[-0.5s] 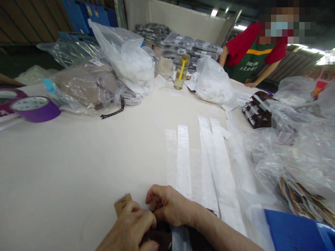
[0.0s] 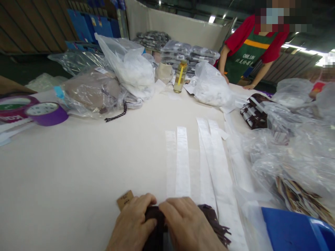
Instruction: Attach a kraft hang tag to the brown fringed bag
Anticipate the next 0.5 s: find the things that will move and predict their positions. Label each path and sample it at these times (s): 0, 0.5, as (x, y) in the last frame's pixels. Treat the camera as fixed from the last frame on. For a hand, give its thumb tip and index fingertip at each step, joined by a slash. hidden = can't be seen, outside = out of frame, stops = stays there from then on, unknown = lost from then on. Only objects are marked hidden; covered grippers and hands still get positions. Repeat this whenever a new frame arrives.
brown fringed bag: (162, 231) outside
left hand: (150, 221)/(156, 209) (142, 204)/(147, 192)
right hand: (168, 220)/(158, 214) outside/(158, 231)

